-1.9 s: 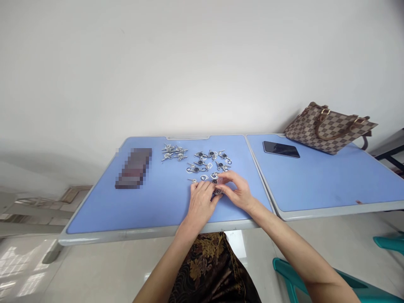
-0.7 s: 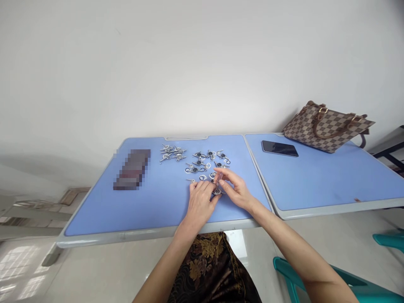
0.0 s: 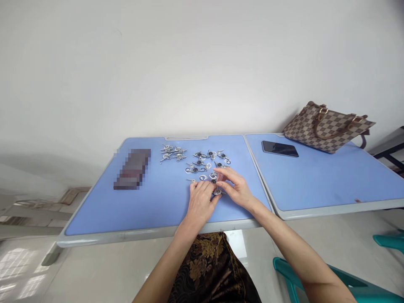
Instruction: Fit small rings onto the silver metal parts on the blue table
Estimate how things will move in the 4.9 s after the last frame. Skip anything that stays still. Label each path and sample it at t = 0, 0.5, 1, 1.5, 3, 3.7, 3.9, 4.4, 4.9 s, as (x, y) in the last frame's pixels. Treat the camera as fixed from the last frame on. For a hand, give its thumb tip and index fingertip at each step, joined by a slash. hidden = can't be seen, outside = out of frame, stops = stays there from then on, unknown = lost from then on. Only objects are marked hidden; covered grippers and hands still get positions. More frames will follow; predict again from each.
left hand: (219, 193)/(217, 192) (218, 193)/(218, 192) (218, 193)/(219, 186) (217, 194)/(218, 183) (217, 192)/(217, 184) (217, 193)/(217, 182) (217, 194)/(217, 183) (214, 192)/(215, 193) (211, 188)/(211, 190)
right hand: (219, 182)/(212, 171) (219, 182)/(214, 170) (222, 180)/(218, 166) (224, 176)/(222, 163) (216, 187)/(211, 177) (219, 180)/(215, 167) (222, 179)/(219, 165) (227, 174)/(226, 163) (230, 177)/(227, 176)

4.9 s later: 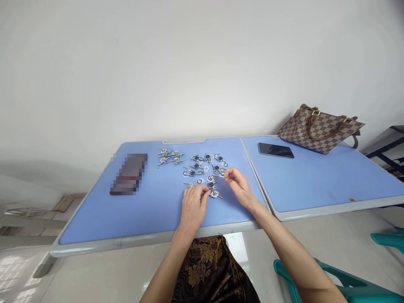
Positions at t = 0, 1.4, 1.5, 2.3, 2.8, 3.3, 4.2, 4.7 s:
small silver ring washer: hidden hidden hidden hidden hidden (214, 193) (217, 186) (237, 171)
left hand: (208, 192)/(209, 194) (226, 178)/(229, 181) (227, 178)/(230, 180) (212, 178)/(215, 176) (210, 194)/(211, 190) (212, 197)/(212, 194) stops
right hand: (227, 180)/(224, 179) (231, 177)/(230, 179) (231, 177)/(230, 179) (233, 178)/(229, 179) (216, 197)/(216, 191) (215, 196)/(215, 192) (219, 185)/(217, 187) (238, 172)/(235, 173)

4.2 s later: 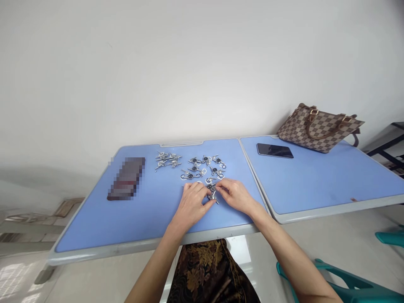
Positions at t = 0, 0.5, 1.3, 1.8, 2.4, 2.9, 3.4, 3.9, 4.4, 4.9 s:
small silver ring washer: (215, 189) (235, 173) hidden hidden (232, 183) stops
thin black ring: hidden hidden hidden hidden hidden hidden (213, 198) (233, 177) stops
left hand: (214, 200)/(211, 198) (213, 200)/(212, 197) (213, 199)/(212, 199) (202, 201)/(212, 194) (207, 203)/(215, 192) (210, 202)/(215, 194) (212, 202)/(213, 197) (215, 200)/(216, 200) (214, 197)/(215, 200) (212, 192)/(214, 195)
right hand: (218, 188)/(215, 190) (237, 174)/(234, 175) (230, 187)/(229, 181) (221, 192)/(218, 189) (214, 203)/(210, 197) (215, 203)/(212, 198) (217, 201)/(214, 197) (234, 179)/(234, 176) (235, 180)/(234, 177) (219, 193)/(219, 190)

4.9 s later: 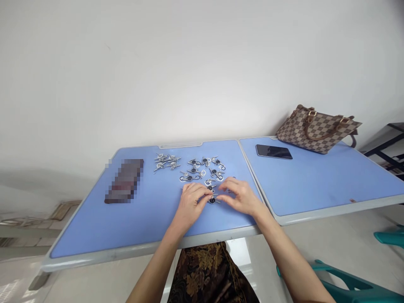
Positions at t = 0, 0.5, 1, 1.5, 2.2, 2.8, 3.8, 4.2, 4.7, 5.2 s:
silver metal part with black center: (212, 200) (212, 200) (212, 199) (215, 203) (227, 200) (227, 200) (229, 197) stops
left hand: (211, 194)/(213, 197) (210, 192)/(212, 195) (211, 198)/(213, 195) (217, 205)/(218, 203) (222, 201)/(224, 199) (165, 190)/(170, 186) (180, 194)/(183, 189) (175, 194)/(180, 190) stops
right hand: (219, 195)/(219, 192) (217, 192)/(215, 194) (234, 176)/(233, 180) (235, 178)/(234, 180) (234, 177)/(233, 179) (239, 172)/(238, 176) (226, 199)/(227, 194) (228, 199)/(229, 192) (237, 176)/(234, 174) (236, 177)/(228, 175)

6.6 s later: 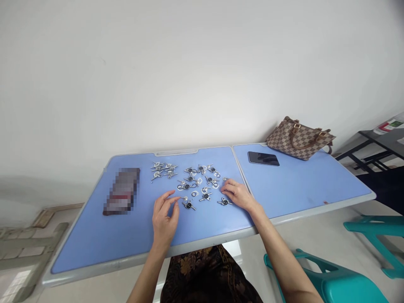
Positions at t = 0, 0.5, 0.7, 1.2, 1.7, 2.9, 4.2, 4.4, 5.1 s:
silver metal part with black center: (225, 202) (225, 202) (225, 202) (225, 202) (229, 195) (227, 182) (227, 178) stops
right hand: (224, 191)/(221, 192) (231, 183)/(228, 184) (236, 178)/(234, 179) (233, 197)/(232, 195) (228, 197)/(224, 189) (221, 183)/(222, 174) (228, 178)/(229, 172) (232, 178)/(230, 174) (205, 168)/(201, 165)

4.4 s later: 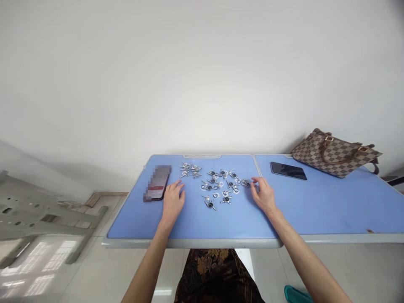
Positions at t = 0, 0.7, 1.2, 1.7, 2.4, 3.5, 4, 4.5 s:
silver metal part with prongs: hidden hidden hidden hidden (195, 175) (186, 194) (196, 209) (197, 210)
left hand: (183, 191)/(186, 185) (180, 190)/(185, 187) (181, 189)/(185, 183) (183, 191)/(189, 184) (188, 184)/(192, 184) (190, 196)/(186, 191) (197, 211)/(197, 208) (197, 213)/(200, 206)
right hand: (253, 184)/(251, 180) (229, 170)/(225, 167) (241, 167)/(238, 164) (256, 161)/(253, 158) (267, 158)/(264, 156) (244, 161)/(241, 160) (210, 183)/(205, 190) (207, 190)/(206, 192)

